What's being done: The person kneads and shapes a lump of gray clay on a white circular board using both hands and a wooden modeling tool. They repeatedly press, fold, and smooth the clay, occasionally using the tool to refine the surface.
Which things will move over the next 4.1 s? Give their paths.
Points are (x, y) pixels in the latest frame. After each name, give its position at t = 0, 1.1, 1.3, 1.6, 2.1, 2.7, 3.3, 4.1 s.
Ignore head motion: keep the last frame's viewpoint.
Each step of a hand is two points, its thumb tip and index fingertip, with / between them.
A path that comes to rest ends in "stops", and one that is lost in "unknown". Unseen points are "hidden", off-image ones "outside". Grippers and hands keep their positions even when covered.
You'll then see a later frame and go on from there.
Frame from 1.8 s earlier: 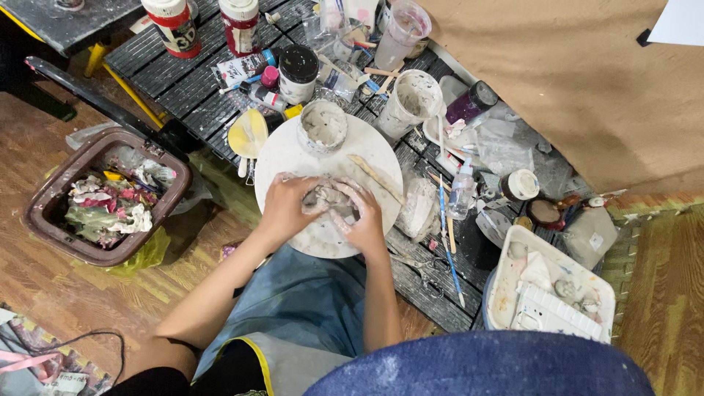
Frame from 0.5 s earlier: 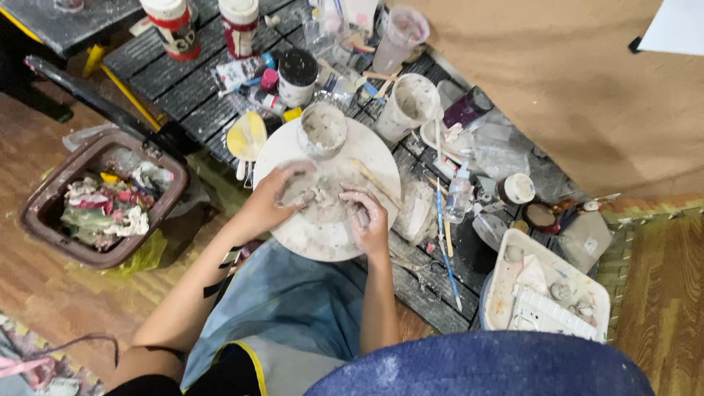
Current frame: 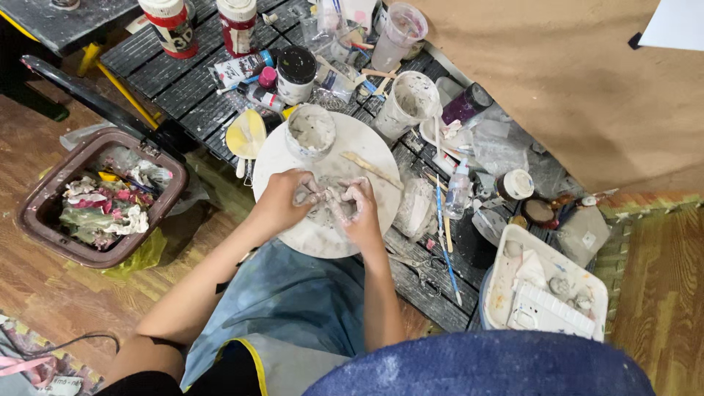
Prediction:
lump of gray clay: (330, 198) (303, 198) (304, 199) (322, 195) (343, 196) (328, 188) (338, 192) (330, 193)
left hand: (315, 202)/(314, 187) (276, 170)/(282, 159) (273, 171)/(283, 161) (317, 200)/(316, 175) (348, 202)/(347, 185) (315, 204)/(316, 157) (329, 200)/(331, 172) (322, 201)/(320, 187)
right hand: (331, 200)/(345, 202) (288, 195)/(298, 192) (287, 210)/(296, 186) (406, 192)/(399, 159) (397, 194)/(390, 174) (393, 188)/(383, 179) (361, 192)/(356, 188) (333, 206)/(342, 187)

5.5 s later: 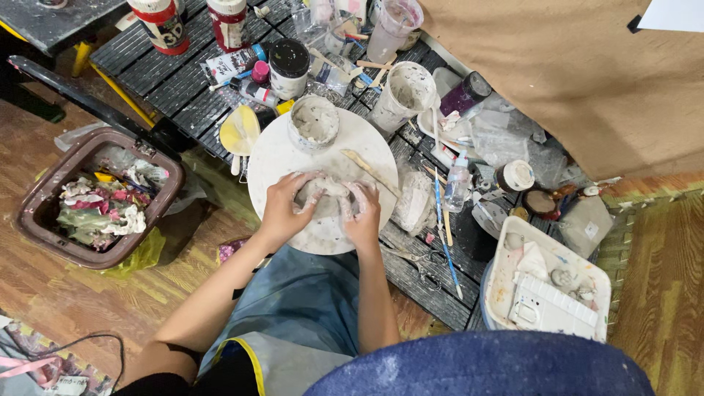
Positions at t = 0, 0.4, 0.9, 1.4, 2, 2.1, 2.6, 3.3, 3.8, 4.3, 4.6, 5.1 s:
left hand: (319, 196)/(321, 176) (308, 212)/(302, 177) (303, 194)/(301, 182) (346, 216)/(344, 175) (317, 202)/(324, 171) (314, 200)/(324, 174) (314, 255)/(324, 212) (347, 210)/(347, 193) (357, 195)/(342, 196) (322, 220)/(324, 189) (341, 210)/(337, 181) (344, 220)/(334, 167)
right hand: (341, 198)/(344, 183) (344, 198)/(346, 186) (349, 195)/(359, 176) (344, 204)/(348, 199) (358, 200)/(376, 165) (360, 194)/(377, 166) (372, 186)/(360, 178) (383, 183)/(374, 171) (375, 186)/(366, 178) (372, 183)/(367, 178) (370, 179)/(363, 178) (366, 182)/(358, 179)

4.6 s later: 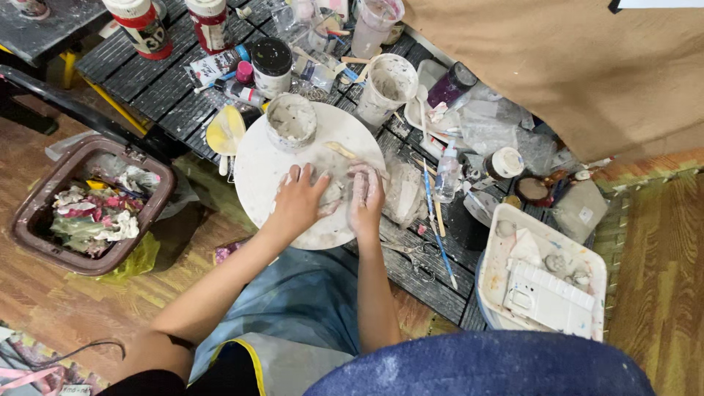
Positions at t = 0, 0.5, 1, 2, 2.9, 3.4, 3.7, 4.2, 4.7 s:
lump of gray clay: (330, 192) (331, 191) (308, 191) (292, 194) (299, 197) (301, 200) (308, 191) (333, 193) (327, 182)
left hand: (334, 206)/(329, 177) (336, 217)/(323, 163) (292, 198)/(285, 171) (282, 203)/(275, 167) (268, 196)/(266, 153) (288, 195)/(272, 160) (306, 208)/(295, 165) (339, 210)/(338, 173) (334, 228)/(338, 182)
right hand: (361, 174)/(354, 173) (357, 178)/(349, 174) (330, 184)/(329, 177) (288, 193)/(291, 181) (284, 197)/(305, 178) (299, 207)/(300, 182) (350, 186)/(375, 145) (430, 194)/(396, 155) (433, 196)/(389, 165)

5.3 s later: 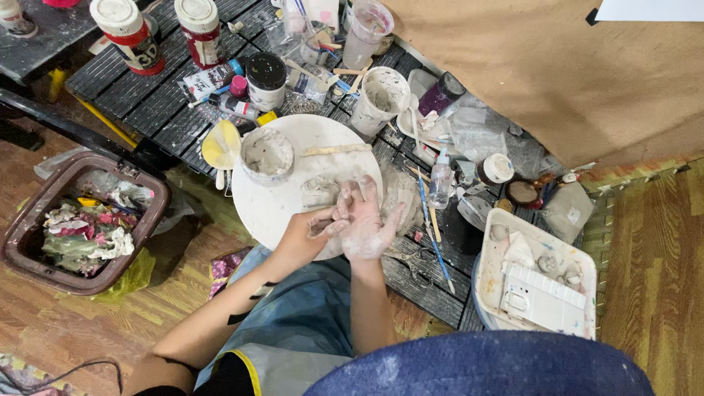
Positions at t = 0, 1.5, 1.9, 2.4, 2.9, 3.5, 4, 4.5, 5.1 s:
lump of gray clay: (320, 191) (323, 201) (319, 199) (299, 193) (299, 193) (306, 202) stops
wooden modeling tool: (336, 150) (347, 174) (355, 184) (319, 198) (311, 195) (337, 201) (316, 201) (304, 195) (274, 186)
left hand: (341, 227)/(347, 213) (331, 207)/(325, 191) (328, 216)/(329, 184) (326, 221)/(318, 195) (316, 211)/(316, 203) (314, 212)/(310, 186) (324, 218)/(324, 202) (309, 210)/(313, 204) (277, 208)/(293, 171)
right hand: (406, 206)/(363, 180) (362, 182)/(367, 174) (362, 196)/(361, 187) (334, 214)/(329, 201) (322, 221)/(325, 206) (352, 212)/(343, 202) (337, 219)/(333, 214) (332, 215)/(331, 211) (312, 213)/(325, 192)

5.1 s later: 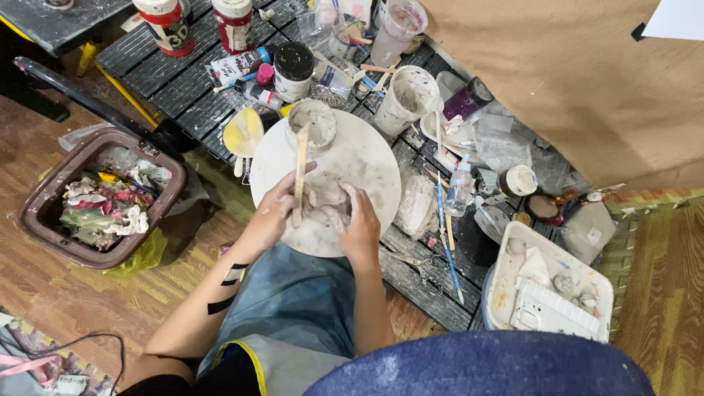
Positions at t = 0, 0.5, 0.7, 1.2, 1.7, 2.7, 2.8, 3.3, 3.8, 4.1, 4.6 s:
wooden modeling tool: (300, 177) (322, 179) (338, 191) (343, 192) (342, 189) (338, 194) (339, 195) (340, 198) (337, 189) (345, 193) (355, 187)
left hand: (296, 200)/(314, 165) (312, 203)/(317, 177) (319, 216)/(325, 194) (321, 222)/(330, 200) (310, 231)/(315, 215) (310, 215)/(316, 200) (311, 216)/(318, 199) (310, 219)/(319, 203) (313, 203)/(315, 189) (315, 205)/(318, 190) (327, 222)/(332, 197)
right hand: (329, 207)/(343, 188) (340, 203)/(350, 184) (337, 197)/(340, 187) (353, 188)/(342, 192) (330, 202)/(372, 162) (370, 188)/(375, 172) (358, 192)/(369, 175) (368, 187)/(364, 180) (354, 201)/(355, 188) (352, 197)/(353, 187) (341, 201)/(346, 183)

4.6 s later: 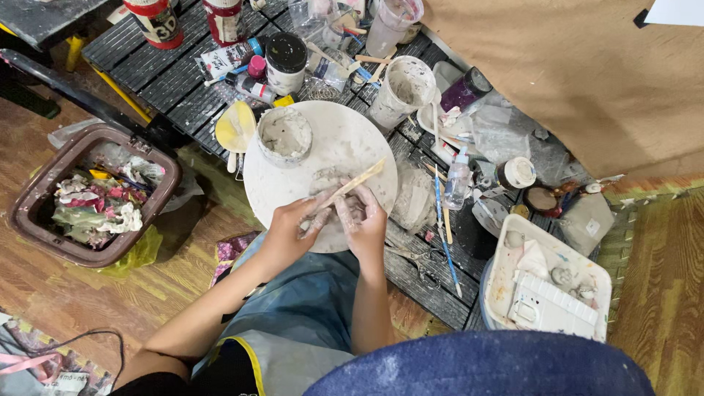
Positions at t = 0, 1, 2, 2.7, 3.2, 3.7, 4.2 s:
lump of gray clay: (332, 186) (332, 186) (322, 196) (340, 185) stops
wooden modeling tool: (351, 185) (351, 189) (312, 171) (361, 205) (362, 212) (368, 207) (358, 200)
left hand: (323, 220)/(326, 195) (316, 228)/(327, 204) (295, 203)/(300, 178) (326, 217)/(325, 199) (322, 210)/(324, 203) (321, 205)/(327, 191) (322, 212)/(320, 198)
right hand: (336, 199)/(342, 180) (342, 200)/(339, 192) (328, 199)/(334, 177) (355, 208)/(351, 203) (349, 214)/(347, 208) (377, 208)/(362, 200) (361, 204)/(355, 192)

